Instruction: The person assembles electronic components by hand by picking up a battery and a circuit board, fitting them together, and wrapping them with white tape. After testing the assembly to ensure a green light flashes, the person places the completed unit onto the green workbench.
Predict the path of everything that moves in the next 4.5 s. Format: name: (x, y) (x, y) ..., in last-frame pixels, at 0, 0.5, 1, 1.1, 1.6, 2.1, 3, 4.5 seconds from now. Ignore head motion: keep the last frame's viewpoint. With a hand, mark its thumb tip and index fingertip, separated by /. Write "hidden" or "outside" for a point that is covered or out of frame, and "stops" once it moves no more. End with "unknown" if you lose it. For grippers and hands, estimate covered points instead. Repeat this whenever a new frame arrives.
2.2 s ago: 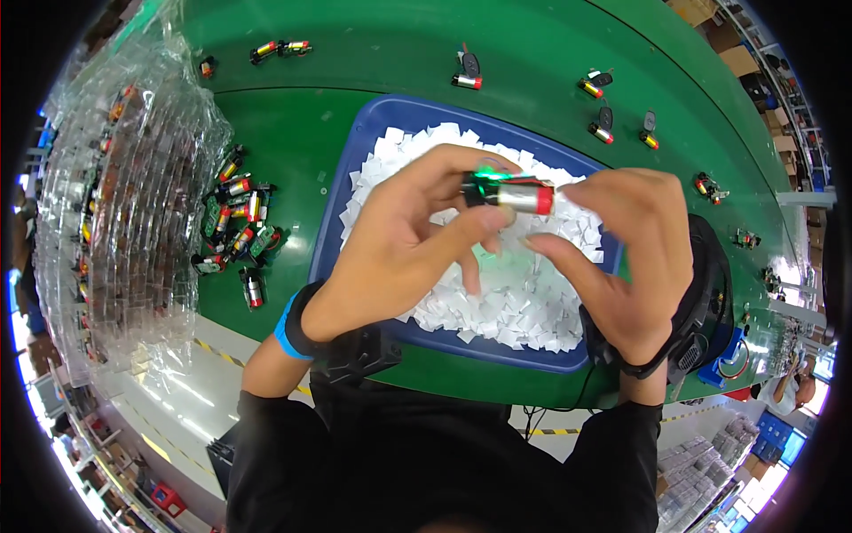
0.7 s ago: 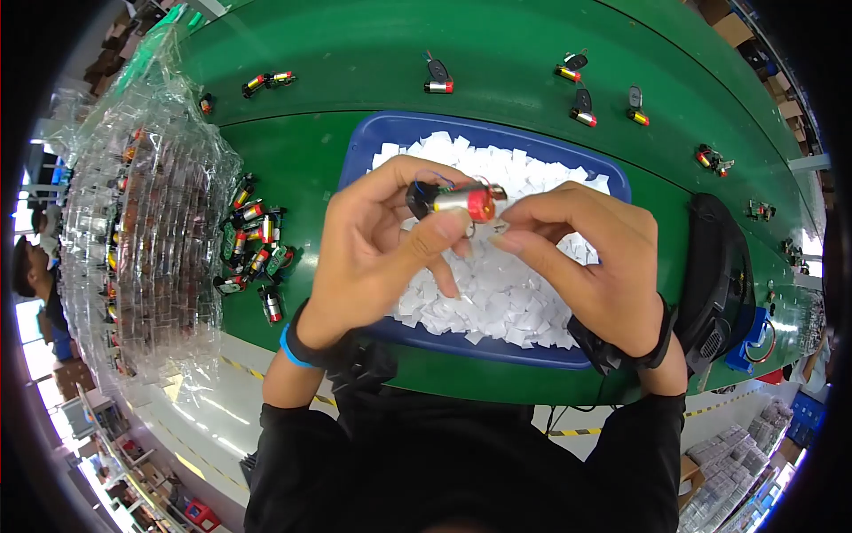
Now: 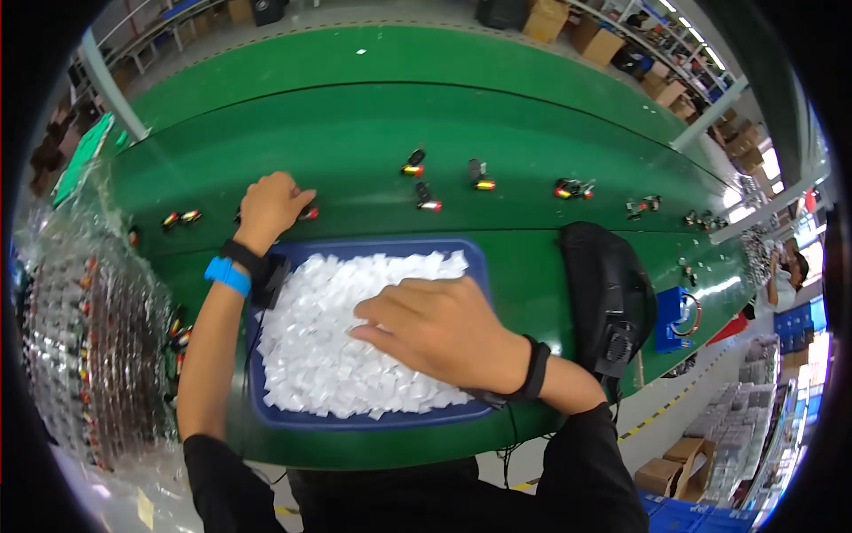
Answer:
battery and circuit board assembly: (307, 212) (351, 298) (340, 299) (344, 304) (340, 294) (355, 300) (371, 335) (385, 322)
left hand: (308, 194)/(292, 197) (347, 307)/(338, 299) (318, 320)/(323, 307) (331, 330)/(340, 320) (347, 315)/(348, 299) (357, 322)/(351, 312) (371, 341)/(378, 334) (363, 326)/(372, 312)
right hand: (364, 334)/(371, 318) (378, 295)/(376, 274) (392, 324)/(376, 310) (396, 338)/(378, 326) (395, 319)/(380, 307) (400, 285)/(394, 259) (411, 341)/(397, 323) (406, 350)/(390, 325)

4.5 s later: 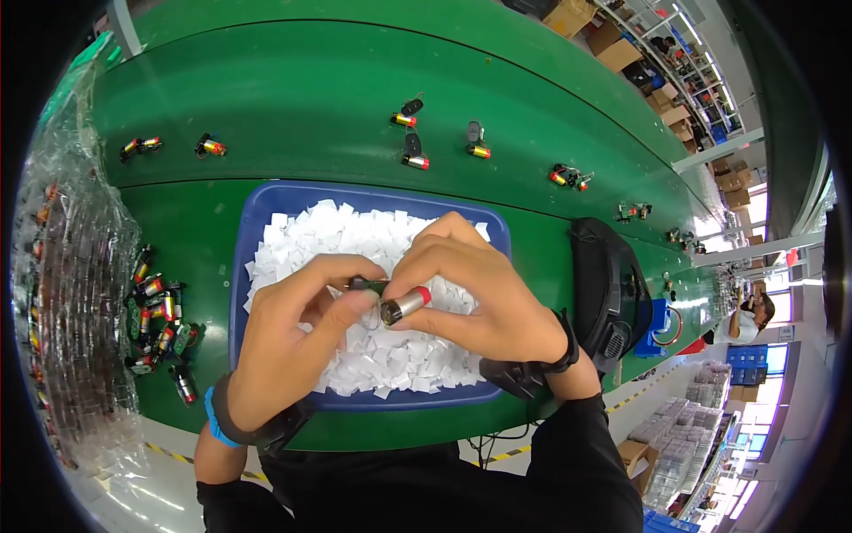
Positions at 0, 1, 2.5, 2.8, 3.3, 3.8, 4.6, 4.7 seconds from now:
battery and circuit board assembly: (393, 298) (361, 295) (364, 292) (383, 295) (394, 300) (382, 310) (323, 133) (323, 133)
left hand: (360, 297)/(370, 280) (370, 278)/(379, 262) (383, 307)/(377, 257) (381, 306)/(382, 261) (365, 321)/(371, 287) (378, 328)/(378, 301) (321, 116)/(306, 101) (338, 112)/(323, 94)
right hand: (406, 329)/(394, 300) (403, 312)/(409, 298) (408, 315)/(431, 283) (398, 315)/(412, 290) (393, 306)/(377, 290) (399, 321)/(377, 304) (433, 314)/(434, 281) (432, 314)/(434, 283)

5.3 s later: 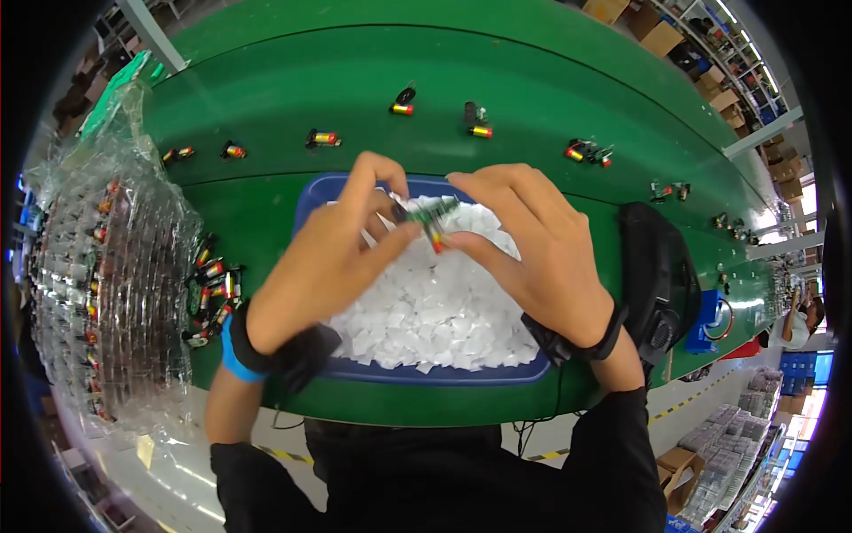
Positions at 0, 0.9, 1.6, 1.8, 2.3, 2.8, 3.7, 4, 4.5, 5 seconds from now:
battery and circuit board assembly: (426, 220) (410, 254) (422, 266) (432, 274) (443, 270) (450, 303) (431, 266) (439, 264) (444, 267) (454, 278)
left hand: (416, 226)/(401, 203) (413, 278)/(398, 261) (408, 274)/(399, 265) (414, 283)/(409, 271) (421, 287)/(417, 267) (427, 324)/(415, 280) (448, 286)/(456, 244) (449, 290)/(452, 251) (447, 296)/(438, 240) (446, 295)/(448, 247)
right hand: (465, 233)/(470, 197) (442, 272)/(449, 252) (465, 252)/(464, 221) (453, 278)/(444, 247) (456, 279)/(458, 259) (465, 319)/(460, 293) (477, 282)/(468, 266) (475, 278)/(484, 254) (465, 293)/(475, 269) (471, 286)/(483, 304)

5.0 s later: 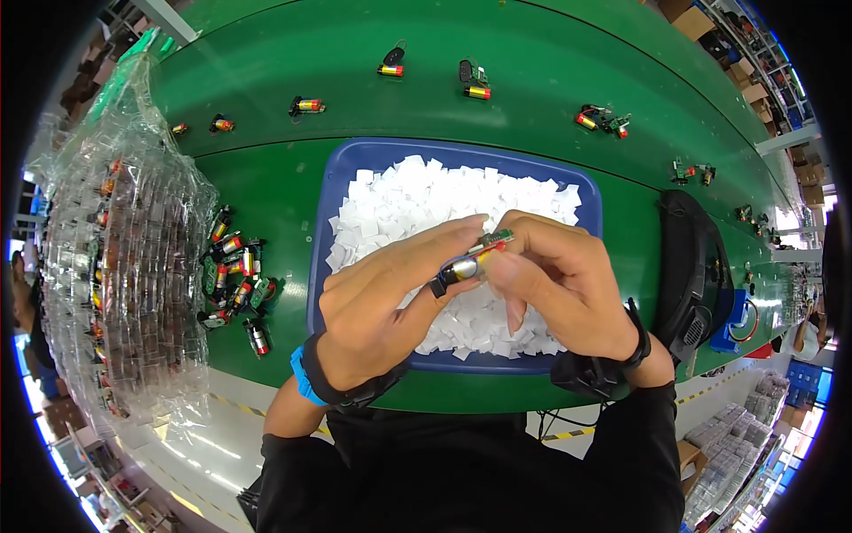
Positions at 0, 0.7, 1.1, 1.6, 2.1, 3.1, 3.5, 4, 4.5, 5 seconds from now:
battery and circuit board assembly: (469, 264) (418, 235) (420, 222) (471, 264) (454, 208) (313, 105) stops
battery and circuit board assembly: (391, 65) (391, 65) (391, 65) (391, 65) (391, 65) (469, 255) (443, 329) (438, 327) (390, 328) (397, 344)
left hand: (462, 277)/(464, 226) (433, 263)/(423, 210) (424, 236)/(418, 197) (444, 233)/(484, 253) (427, 168)/(447, 195) (440, 243)/(450, 218) (413, 336)/(424, 309) (431, 341)/(433, 329) (391, 322)/(386, 309) (402, 334)/(403, 317)
right hand: (488, 270)/(502, 289) (482, 317)/(464, 228) (460, 349)/(444, 246) (504, 257)/(494, 222) (510, 252)/(509, 205) (502, 249)/(497, 218) (496, 346)/(475, 334) (460, 342)/(467, 328) (492, 316)/(488, 301) (438, 352)/(417, 314)

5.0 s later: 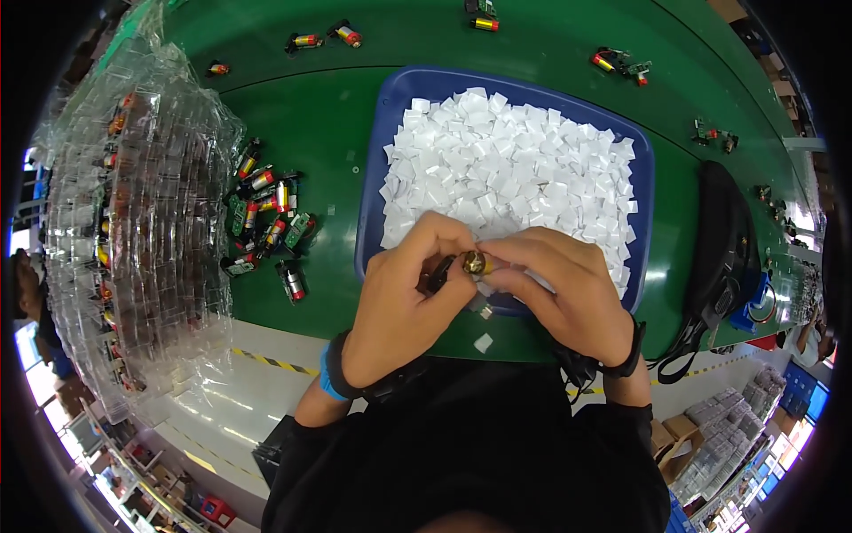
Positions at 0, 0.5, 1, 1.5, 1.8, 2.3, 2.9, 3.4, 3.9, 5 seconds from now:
battery and circuit board assembly: (469, 269) (479, 283) (473, 296) (484, 291) (480, 282) (478, 292) (462, 259) (470, 266) (445, 211) hidden
battery and circuit board assembly: (483, 16) (483, 16) hidden hidden hidden hidden hidden hidden hidden (482, 34)
left hand: (463, 263)/(466, 243) (471, 310)/(469, 255) (463, 324)/(476, 265) (473, 291)/(496, 250) (471, 286)/(491, 252) (466, 302)/(492, 260) (465, 284)/(470, 240) (465, 287)/(466, 245) (448, 225)/(449, 201) (474, 26)/(465, 18)
right hand: (502, 281)/(486, 238) (506, 296)/(494, 269) (500, 323)/(506, 308) (517, 307)/(524, 303) (508, 295)/(520, 296) (510, 304)/(522, 303) (507, 284)/(536, 267) (482, 288)/(495, 257) (507, 324)/(508, 300) (562, 263)/(572, 228)

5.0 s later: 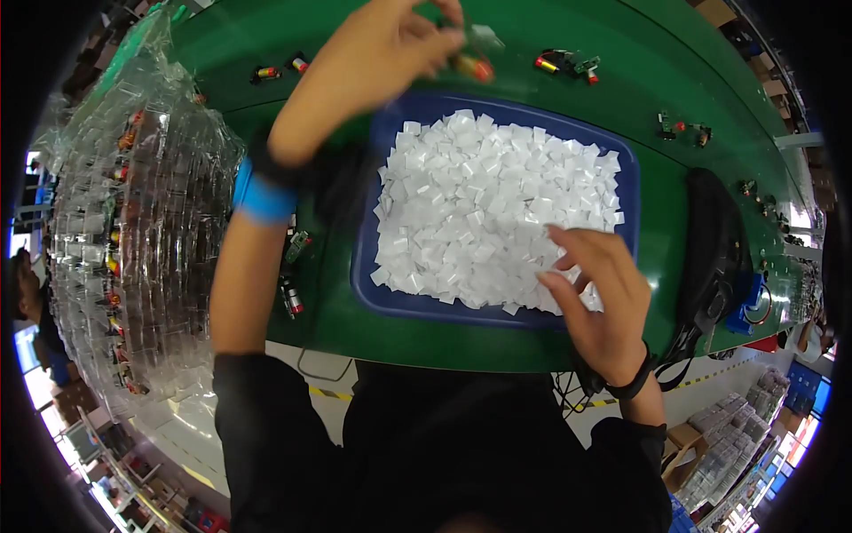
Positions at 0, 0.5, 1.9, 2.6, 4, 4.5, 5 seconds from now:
battery and circuit board assembly: (470, 56) (474, 260) (480, 294) (482, 306) (484, 295) (461, 291) (478, 296)
left hand: (460, 49)/(453, 41) (448, 292)/(439, 262) (460, 300)/(460, 284) (465, 322)/(464, 281) (478, 320)/(490, 277) (458, 309)/(457, 264) (470, 307)/(473, 269)
right hand: (548, 269)/(554, 235) (499, 294)/(492, 279) (500, 299)/(490, 261) (501, 317)/(495, 297) (494, 304)/(496, 295) (476, 315)/(491, 288) (485, 309)/(496, 287)

